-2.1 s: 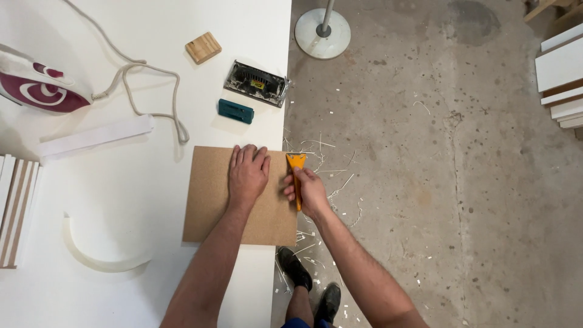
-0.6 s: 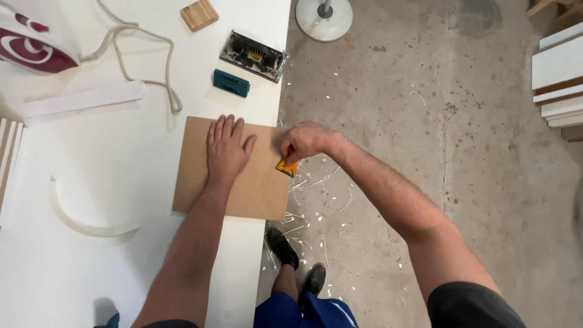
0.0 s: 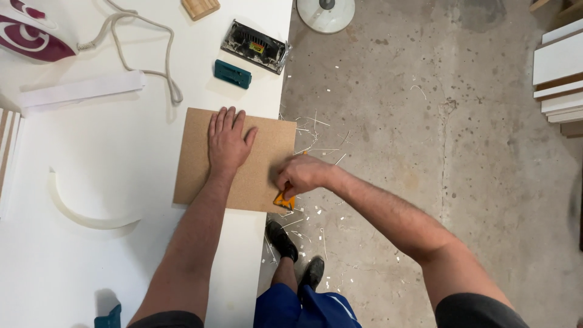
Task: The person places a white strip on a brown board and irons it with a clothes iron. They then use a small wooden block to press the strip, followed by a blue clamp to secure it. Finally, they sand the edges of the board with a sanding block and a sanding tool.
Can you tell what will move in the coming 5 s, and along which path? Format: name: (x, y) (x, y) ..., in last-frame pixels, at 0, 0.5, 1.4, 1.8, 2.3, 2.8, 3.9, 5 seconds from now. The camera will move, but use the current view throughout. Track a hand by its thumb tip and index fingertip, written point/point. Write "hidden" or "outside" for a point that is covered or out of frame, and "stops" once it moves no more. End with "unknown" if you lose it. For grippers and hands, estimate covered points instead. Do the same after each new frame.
orange scraper: (286, 195) (312, 183) (209, 99) stops
black hand sander: (256, 46) (256, 46) (256, 46) (276, 47) (299, 205) (292, 145) (286, 190) (280, 210)
left hand: (257, 129)/(243, 114) (288, 165)/(289, 165) (268, 152)/(267, 136) (271, 140)/(255, 114) (266, 141)/(255, 115) (263, 136)/(250, 117) (258, 131)/(247, 115) (251, 128)/(248, 116)
right hand: (286, 203)/(284, 193) (312, 186)/(314, 178) (214, 89)/(215, 82) (284, 37)/(286, 33) (310, 194)/(310, 190) (297, 136)/(301, 137) (291, 179)/(296, 179) (283, 192)/(289, 195)

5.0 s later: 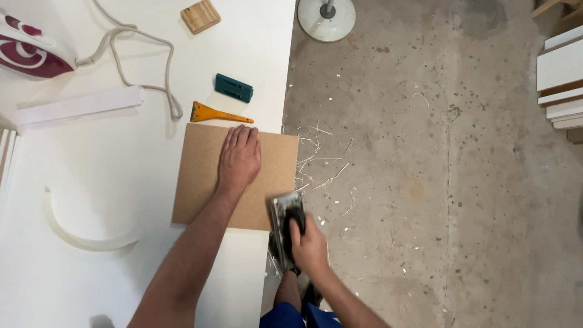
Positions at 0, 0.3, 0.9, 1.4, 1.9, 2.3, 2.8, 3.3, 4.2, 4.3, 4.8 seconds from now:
black hand sander: (289, 230) (296, 175) (296, 196) (295, 158) (284, 209) (284, 217) (290, 226) (269, 57) (269, 63) stops
left hand: (258, 147)/(255, 134) (258, 146)/(255, 134) (257, 145)/(254, 133) (256, 146)/(254, 134) (255, 145)/(254, 134) (256, 147)/(254, 135) (255, 147)/(254, 135) (255, 143)/(254, 128) (251, 144)/(251, 132) (252, 144)/(251, 132) (278, 213)/(271, 182)
right hand: (293, 212)/(298, 214) (302, 168)/(303, 170) (301, 185)/(302, 186) (296, 151)/(305, 157) (287, 199)/(297, 203) (283, 205)/(294, 210) (298, 208)/(300, 209) (269, 50)/(276, 47) (278, 220)/(263, 178) (297, 278)/(273, 241) (294, 175)/(281, 165)

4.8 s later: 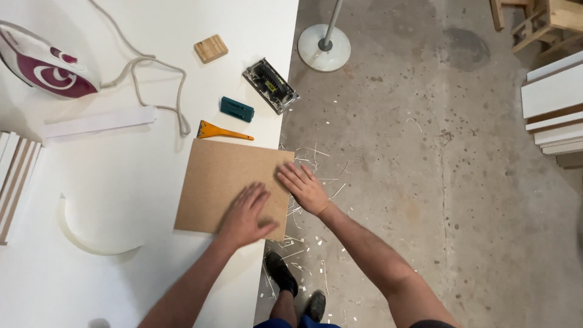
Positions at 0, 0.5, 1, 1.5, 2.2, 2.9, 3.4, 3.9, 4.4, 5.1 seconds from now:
brown square board: (235, 190) (246, 213) (245, 189) (239, 194) (240, 188) stops
black hand sander: (271, 86) (271, 86) (271, 86) (271, 86) (312, 138) (298, 177) (294, 221) (290, 238) (294, 187) (287, 232)
left hand: (275, 220)/(269, 191) (279, 263)/(278, 241) (294, 161)/(280, 149) (278, 167)/(263, 148) (279, 169)/(265, 149) (271, 162)/(265, 150) (270, 160)/(265, 149) (270, 159)/(264, 147) (267, 157)/(266, 149) (265, 156)/(265, 146)
right hand: (290, 186)/(279, 176) (300, 211)/(285, 205) (287, 201)/(293, 192) (295, 160)/(306, 153) (318, 130)/(317, 126) (303, 172)/(305, 175) (299, 206)/(302, 208) (296, 224)/(299, 220) (296, 187)/(302, 188) (289, 229)/(295, 220)

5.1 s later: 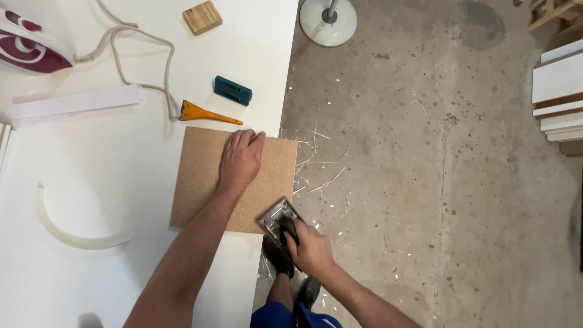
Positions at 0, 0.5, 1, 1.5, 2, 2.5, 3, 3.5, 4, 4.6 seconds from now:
black hand sander: (285, 228) (284, 192) (290, 158) (292, 159) (292, 219) (293, 220) (298, 161) (291, 160) (282, 216) (301, 132)
left hand: (263, 144)/(263, 133) (257, 142)/(260, 135) (257, 143)/(260, 136) (256, 144)/(259, 136) (256, 142)/(259, 136) (258, 144)/(259, 137) (257, 142)/(259, 137) (254, 143)/(258, 136) (251, 142)/(256, 131) (258, 143)/(255, 128)
right hand: (287, 224)/(294, 214) (284, 196)/(293, 190) (289, 161)/(299, 161) (294, 158)/(302, 157) (298, 201)/(301, 198) (300, 204)/(301, 200) (299, 157)/(307, 159) (286, 165)/(298, 168) (281, 211)/(290, 207) (309, 128)/(315, 118)

